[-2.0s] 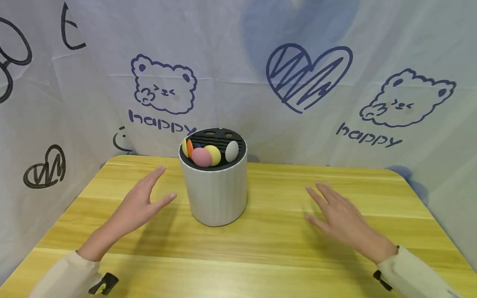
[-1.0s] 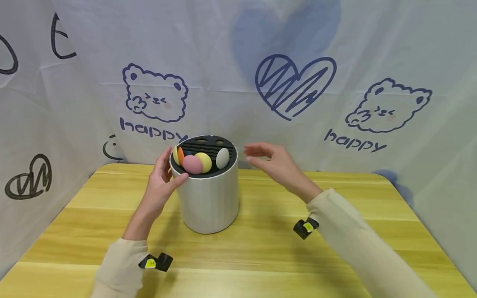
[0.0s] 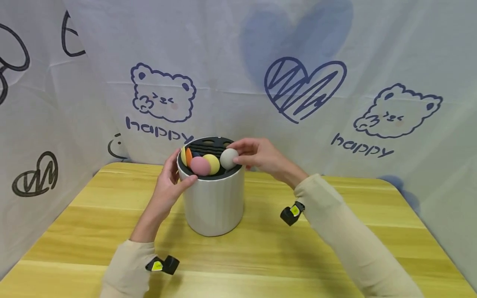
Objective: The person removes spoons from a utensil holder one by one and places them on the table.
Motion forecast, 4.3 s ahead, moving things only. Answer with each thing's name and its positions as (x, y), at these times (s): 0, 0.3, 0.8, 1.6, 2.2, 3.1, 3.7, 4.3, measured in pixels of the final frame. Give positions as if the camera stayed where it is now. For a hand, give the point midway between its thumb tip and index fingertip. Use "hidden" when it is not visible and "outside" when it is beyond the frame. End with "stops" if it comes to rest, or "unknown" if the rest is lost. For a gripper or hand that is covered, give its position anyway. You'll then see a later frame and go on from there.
white long-handled spoon: (229, 159) (229, 158) (228, 146) (234, 121) (248, 123) (252, 157) (260, 183) (258, 201)
right hand: (230, 155) (230, 154) (231, 139) (238, 102) (247, 92) (255, 132) (258, 157) (256, 173)

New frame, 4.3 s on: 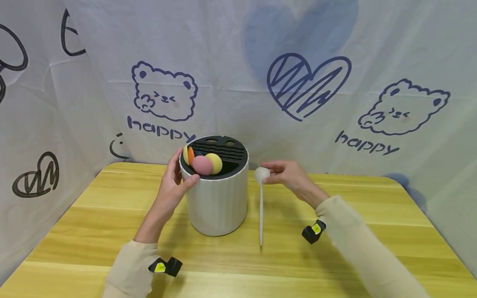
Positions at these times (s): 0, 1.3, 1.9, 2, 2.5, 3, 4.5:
white long-handled spoon: (262, 200) (255, 220) (254, 225) (254, 226) (254, 228) stops
right hand: (259, 172) (255, 192) (254, 196) (254, 197) (254, 201) (253, 200) (260, 178)

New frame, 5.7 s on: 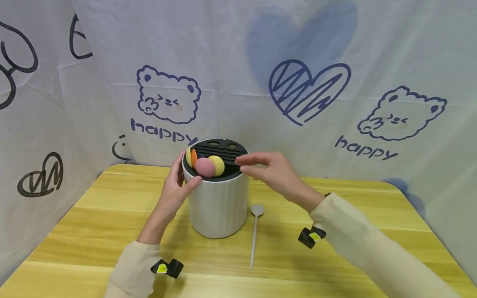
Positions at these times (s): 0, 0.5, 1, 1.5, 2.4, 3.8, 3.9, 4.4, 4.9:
yellow long-handled spoon: (218, 166) (218, 166) (217, 164) (218, 165) (219, 152) (243, 116) (245, 119) (248, 144) (249, 165)
right hand: (237, 164) (227, 155) (218, 161) (218, 163) (222, 148) (245, 85) (245, 89) (245, 113) (249, 139)

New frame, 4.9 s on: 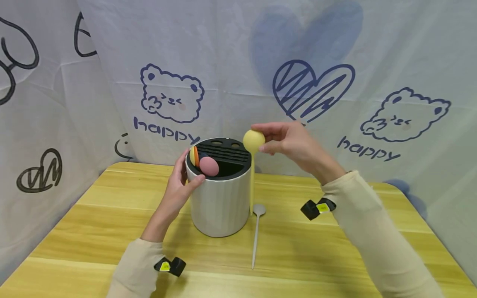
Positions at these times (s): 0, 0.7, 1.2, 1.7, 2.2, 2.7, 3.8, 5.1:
yellow long-handled spoon: (253, 165) (261, 185) (264, 202) (269, 216) (273, 222) (277, 224) (276, 232) (277, 234)
right hand: (253, 139) (260, 158) (262, 173) (266, 186) (270, 194) (274, 196) (271, 204) (274, 202)

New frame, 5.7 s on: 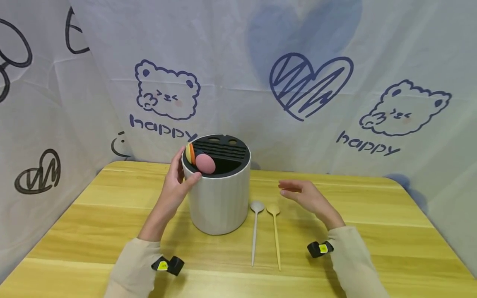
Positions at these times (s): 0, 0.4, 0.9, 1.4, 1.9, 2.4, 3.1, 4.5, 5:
pink long-handled spoon: (205, 164) (205, 164) (205, 164) (205, 164) (205, 164) (205, 163) (207, 161) (222, 143) (228, 131)
right hand: (276, 185) (267, 181) (256, 182) (250, 163) (231, 155) (212, 158) (211, 161) (224, 137) (230, 119)

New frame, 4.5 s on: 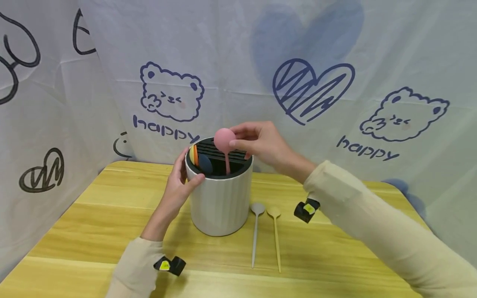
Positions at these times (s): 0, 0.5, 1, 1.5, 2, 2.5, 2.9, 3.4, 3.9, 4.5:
pink long-handled spoon: (225, 145) (232, 133) (238, 116) (243, 120) (251, 141) (255, 159) (261, 169) (265, 185) (274, 204) (286, 226)
right hand: (228, 139) (235, 122) (245, 97) (251, 98) (254, 114) (258, 134) (263, 144) (266, 158) (273, 174) (281, 194)

